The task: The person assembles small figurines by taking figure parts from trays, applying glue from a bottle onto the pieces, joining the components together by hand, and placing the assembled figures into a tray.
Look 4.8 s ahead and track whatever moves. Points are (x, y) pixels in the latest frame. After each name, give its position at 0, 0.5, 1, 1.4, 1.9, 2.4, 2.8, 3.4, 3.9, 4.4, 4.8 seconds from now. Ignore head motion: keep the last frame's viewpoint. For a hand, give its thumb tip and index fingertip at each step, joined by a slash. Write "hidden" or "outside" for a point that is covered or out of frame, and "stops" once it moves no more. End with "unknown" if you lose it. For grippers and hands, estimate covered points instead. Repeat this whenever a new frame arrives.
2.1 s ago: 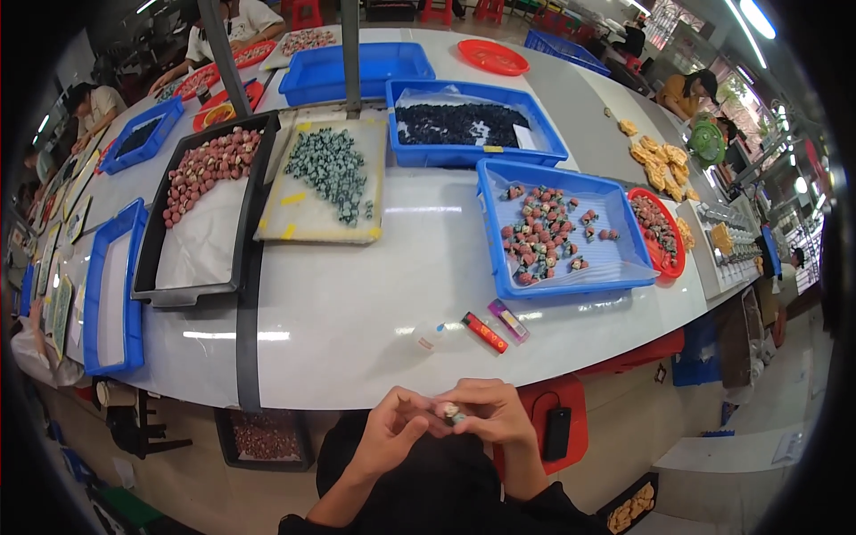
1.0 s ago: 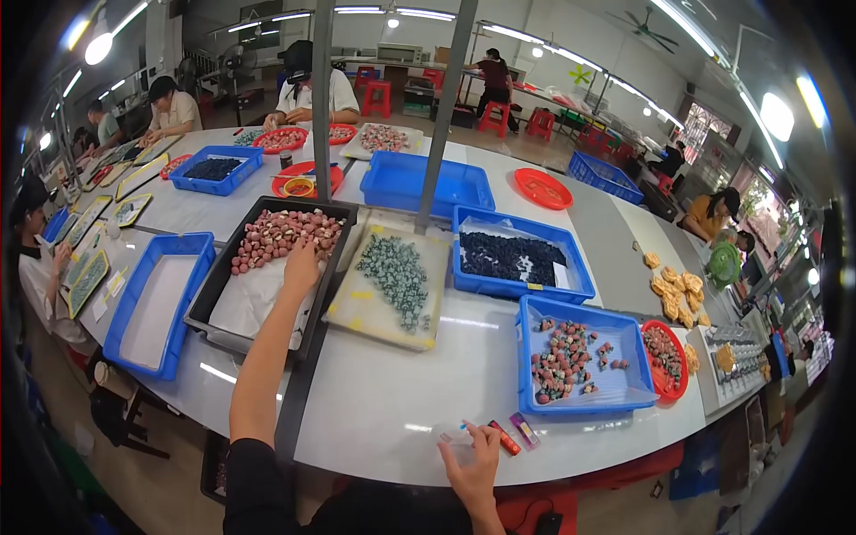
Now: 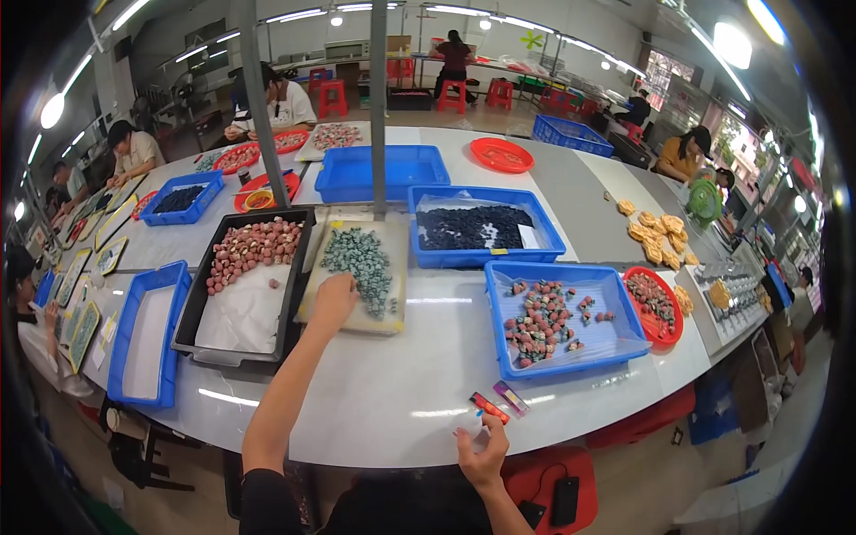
white glue bottle with blue nozzle: (469, 427) (482, 424) (483, 446) (485, 459) (476, 470) (480, 474) (462, 485) (451, 483) (459, 471) stops
pink figurine head with cream face: hidden hidden hidden (378, 452) (381, 451) (385, 450) (387, 459) (388, 458) (396, 467) stops
left hand: (355, 295)/(351, 289) (391, 398)/(395, 389) (412, 455)/(401, 437) (389, 461)/(392, 438) (404, 448)/(407, 433) (387, 456)/(388, 438) (382, 461)/(392, 452) (385, 461)/(394, 449) (396, 470)/(400, 456) stops
right hand: (465, 429)/(479, 418) (471, 427)/(484, 416) (474, 453)/(483, 436) (477, 466)/(494, 445) (466, 476)/(482, 457) (469, 481)/(488, 458) (449, 497)/(467, 468) (439, 495)/(454, 467) (437, 479)/(466, 448) (430, 479)/(451, 451) (434, 481)/(457, 457)

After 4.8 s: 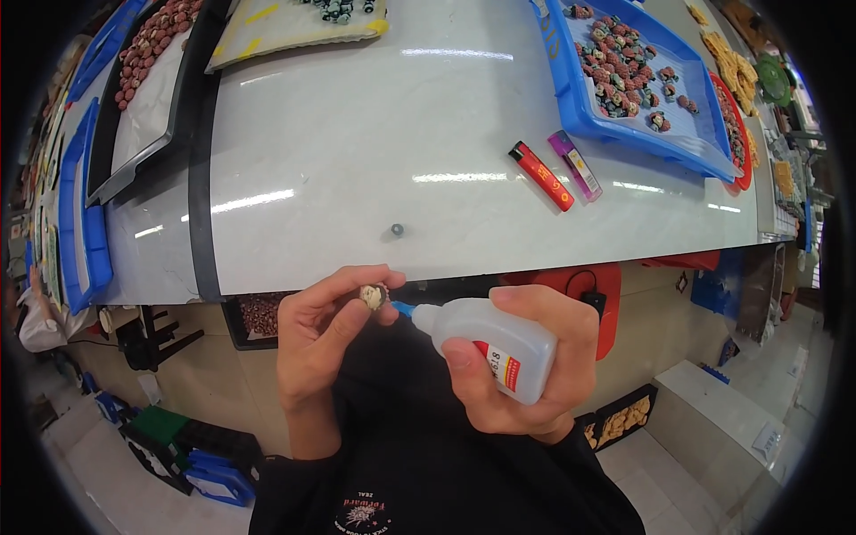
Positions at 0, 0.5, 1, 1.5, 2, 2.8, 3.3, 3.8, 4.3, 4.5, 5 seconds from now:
white glue bottle with blue nozzle: (492, 345) (552, 256) (429, 165) (427, 172) stops
pink figurine head with cream face: (373, 296) (365, 293) (347, 290) (350, 291) (383, 310) (398, 324) (427, 311) (548, 235) (598, 204) (603, 208) (640, 146)
small green figurine body: (397, 229) (397, 229) (397, 229) (397, 229) (396, 319) (400, 344) (424, 328) (543, 253) (597, 221) (601, 226) (639, 157)
left hand: (363, 304)/(378, 268) (353, 298)/(372, 260) (340, 301)/(356, 265) (340, 300)/(356, 264) (372, 319)/(383, 276) (393, 335)/(409, 295) (418, 321)/(418, 276) unknown
right hand: (443, 351)/(498, 301) (549, 256)/(574, 222) (432, 179)/(472, 142) (413, 240)/(410, 219) (402, 319)/(401, 300) (396, 348)/(416, 316) (406, 339)/(415, 284) (517, 263)/(549, 221) (576, 222)/(603, 187) (580, 227)/(605, 193) (624, 160)/(645, 135)

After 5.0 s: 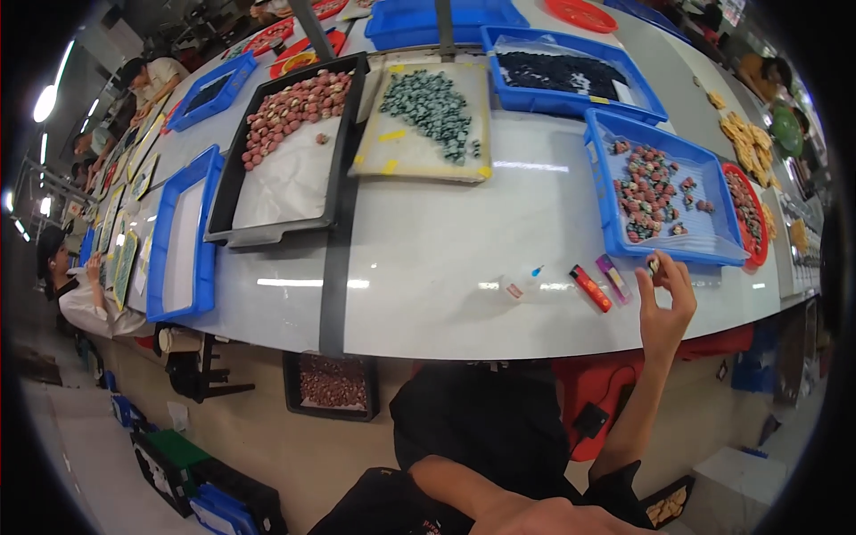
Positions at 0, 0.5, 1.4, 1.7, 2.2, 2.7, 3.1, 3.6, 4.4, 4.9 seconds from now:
white glue bottle with blue nozzle: (518, 286) (518, 286) (518, 286) (518, 286) (518, 286) (520, 285) (560, 301) (556, 299) (562, 310) (560, 368)
pink figurine head with cream face: (322, 139) (322, 139) (322, 139) (322, 139) (322, 139) (311, 167) hidden hidden hidden (449, 369)
left hand: outside (540, 443)/(521, 439) (521, 409)/(508, 408) (510, 404)/(516, 390) (307, 181)/(311, 164) (311, 143)/(311, 144) (361, 115)/(364, 122) (410, 134)/(405, 131) (493, 336)/(491, 322) (463, 372)/(459, 332)
right hand: (643, 273)/(657, 252) (658, 265)/(660, 256) (536, 403)/(561, 406) (530, 397)/(563, 411) (565, 328)/(575, 350) (507, 304)/(523, 272) (543, 307)/(557, 289) (539, 304)/(556, 289) (544, 315)/(558, 296) (538, 381)/(567, 350)

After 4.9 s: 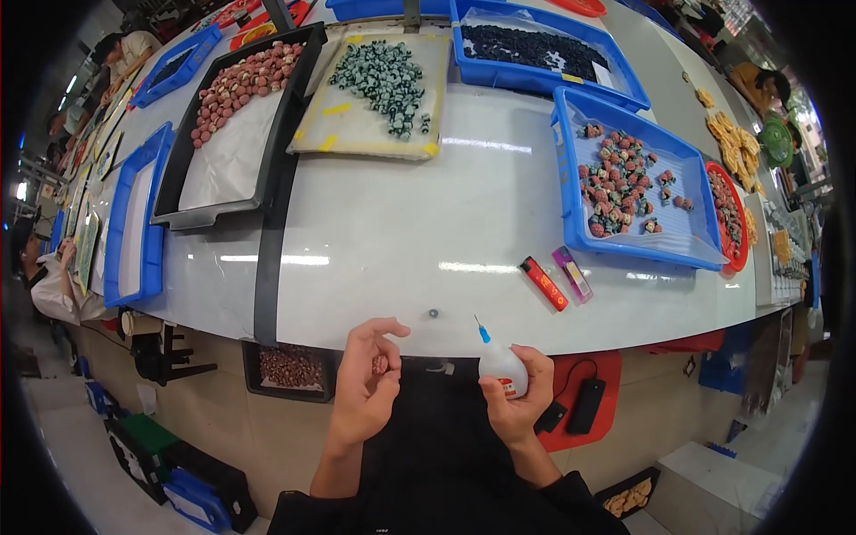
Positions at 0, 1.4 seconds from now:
white glue bottle with blue nozzle: (503, 370) (506, 402)
pink figurine head with cream face: (380, 364) (419, 373)
left hand: (397, 366)/(394, 323) (417, 376)/(430, 356)
right hand: (480, 381)/(514, 350) (483, 414)/(520, 379)

